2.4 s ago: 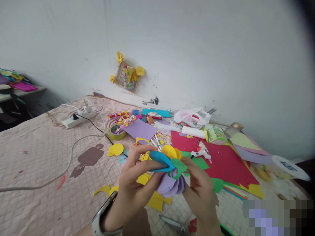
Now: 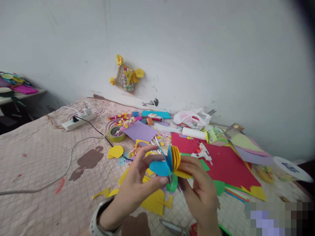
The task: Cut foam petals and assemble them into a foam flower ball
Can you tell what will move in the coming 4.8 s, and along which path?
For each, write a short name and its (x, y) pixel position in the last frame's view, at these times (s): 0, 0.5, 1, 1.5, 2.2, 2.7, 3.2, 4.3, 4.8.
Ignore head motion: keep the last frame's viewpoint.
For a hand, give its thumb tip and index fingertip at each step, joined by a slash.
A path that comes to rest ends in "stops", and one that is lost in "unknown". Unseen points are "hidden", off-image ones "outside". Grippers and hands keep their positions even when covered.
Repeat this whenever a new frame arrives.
multicolored foam flower ball: (170, 166) (166, 168) (161, 163) (160, 160) (162, 161) (162, 160) (161, 160) (161, 160) (164, 164)
left hand: (168, 178)/(159, 149) (168, 179)/(153, 142) (162, 172)/(148, 139) (161, 164)/(151, 141) (162, 162)/(152, 142) (161, 161)/(152, 141) (161, 159)/(152, 141) (162, 162)/(152, 142) (165, 169)/(155, 144)
right hand: (177, 173)/(173, 169) (177, 175)/(171, 170) (184, 169)/(185, 164) (196, 173)/(195, 200) (182, 169)/(181, 155) (178, 170)/(177, 156) (180, 169)/(180, 159) (177, 171)/(175, 162) (175, 176)/(167, 166)

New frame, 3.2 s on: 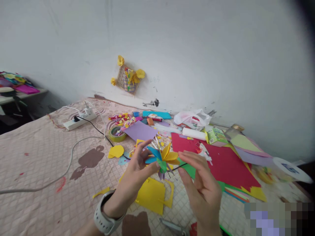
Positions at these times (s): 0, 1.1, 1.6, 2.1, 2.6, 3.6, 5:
multicolored foam flower ball: (162, 159) (162, 160) (164, 163) (165, 163) (164, 162) (174, 166) (176, 165)
left hand: (161, 158)/(152, 141) (162, 161)/(152, 142) (166, 168)/(156, 144) (166, 170)/(157, 144) (166, 170)/(156, 144) (164, 164)/(157, 144) (157, 168)/(160, 169)
right hand: (180, 169)/(180, 158) (177, 171)/(175, 161) (176, 175)/(168, 165) (196, 188)/(170, 169) (191, 164)/(174, 157) (181, 166)/(176, 164) (186, 167)/(183, 164)

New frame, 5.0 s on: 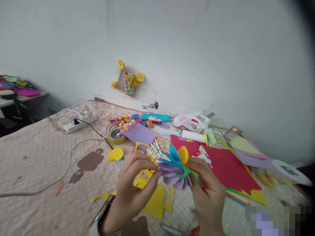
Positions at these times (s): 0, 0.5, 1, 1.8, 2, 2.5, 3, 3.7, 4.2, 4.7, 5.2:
multicolored foam flower ball: (175, 168) (176, 168) (173, 172) (163, 167) (162, 165) (165, 168) (171, 168) (174, 167) stops
left hand: (157, 171)/(160, 172) (158, 171)/(163, 174) (161, 176)/(165, 180) (154, 169)/(159, 174) (151, 167)/(157, 173) (155, 169)/(160, 177) (153, 171)/(155, 176) (163, 177)/(164, 169) (158, 171)/(162, 170) (155, 168)/(159, 170) (155, 168)/(160, 170)
right hand: (185, 170)/(182, 167) (185, 171)/(183, 167) (181, 174)/(177, 170) (188, 178)/(189, 174) (182, 182)/(183, 180) (181, 173)/(177, 171) (182, 172)/(178, 170) (184, 170)/(181, 166) (184, 170)/(182, 166) (184, 170)/(183, 168) (184, 168)/(184, 163)

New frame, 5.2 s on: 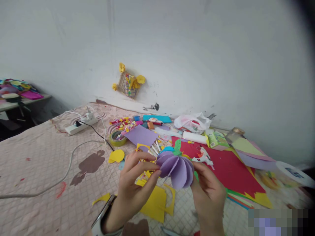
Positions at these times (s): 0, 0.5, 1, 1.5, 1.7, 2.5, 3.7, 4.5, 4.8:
multicolored foam flower ball: (175, 167) (178, 166) (175, 167) (175, 165) (175, 165) (174, 166) (170, 166) (166, 167) (114, 134)
left hand: (156, 170)/(161, 172) (155, 169)/(161, 171) (154, 170)/(161, 171) (153, 170)/(161, 169) (157, 172)/(162, 169) (152, 170)/(160, 168) (160, 172)/(166, 173) (154, 168)/(161, 169) (112, 141)/(109, 136)
right hand: (185, 170)/(185, 165) (187, 169)/(188, 164) (183, 169)/(184, 163) (184, 166)/(183, 161) (183, 165)/(183, 160) (182, 168)/(184, 166) (183, 174)/(182, 171) (181, 174)/(182, 167) (183, 171)/(186, 165)

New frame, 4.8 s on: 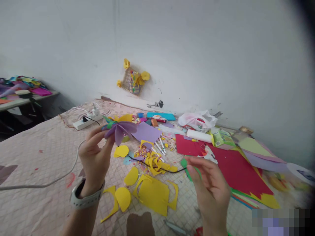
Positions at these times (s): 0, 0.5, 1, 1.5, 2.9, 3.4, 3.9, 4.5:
multicolored foam flower ball: (120, 128) (155, 154) (151, 146) (160, 156) (145, 140) (119, 138) (98, 163) (95, 164)
left hand: (118, 136)/(116, 131) (139, 152)/(145, 149) (144, 151)/(149, 149) (151, 154)/(155, 153) (140, 145)/(140, 146) (118, 144)/(117, 143) (93, 169)/(95, 167) (116, 182)/(116, 180)
right hand: (188, 167)/(191, 162) (190, 167)/(191, 163) (191, 167)/(192, 164) (189, 166)/(190, 163) (189, 166)/(191, 162) (189, 168)/(191, 164) (187, 171)/(188, 166) (199, 186)/(201, 179)

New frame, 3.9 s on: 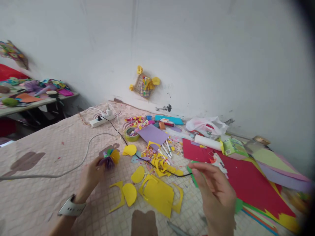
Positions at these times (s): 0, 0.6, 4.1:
yellow foam petal: (138, 174) (138, 174) (140, 219)
yellow foam petal: (129, 194) (129, 194) outside
left hand: (105, 163)/(106, 162) (125, 178)/(124, 175) (137, 213)/(135, 210)
right hand: (193, 172)/(195, 167) (205, 185)/(207, 179) outside

